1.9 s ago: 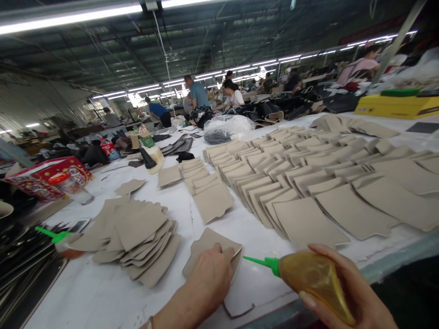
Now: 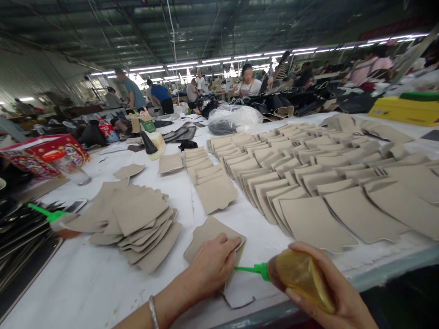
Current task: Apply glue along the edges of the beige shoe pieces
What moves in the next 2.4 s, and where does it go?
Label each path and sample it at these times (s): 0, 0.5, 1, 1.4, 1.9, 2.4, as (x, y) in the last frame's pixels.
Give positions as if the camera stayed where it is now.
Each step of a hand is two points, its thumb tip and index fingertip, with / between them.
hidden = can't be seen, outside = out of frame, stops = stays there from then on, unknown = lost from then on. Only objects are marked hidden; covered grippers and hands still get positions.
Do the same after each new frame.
amber glue bottle with green nozzle: (297, 277) (297, 281) (295, 292) (297, 286) (299, 276) (298, 268)
right hand: (294, 275)/(294, 248) (292, 288)/(294, 257) (290, 300)/(292, 266) (292, 298)/(295, 265) (293, 282)/(299, 256) (294, 271)/(300, 248)

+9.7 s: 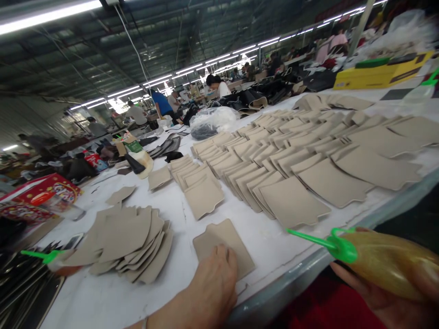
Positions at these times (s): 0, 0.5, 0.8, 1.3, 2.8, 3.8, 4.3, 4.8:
amber glue bottle with green nozzle: hidden (348, 254) (303, 238) (286, 239) (293, 248) (293, 268) stops
beige shoe piece: (223, 250) (216, 243) stops
left hand: (224, 283)/(232, 264) (226, 238)/(230, 246) (236, 238)/(246, 232) (235, 239)/(245, 235) (236, 238)/(248, 230) (233, 237)/(243, 228) stops

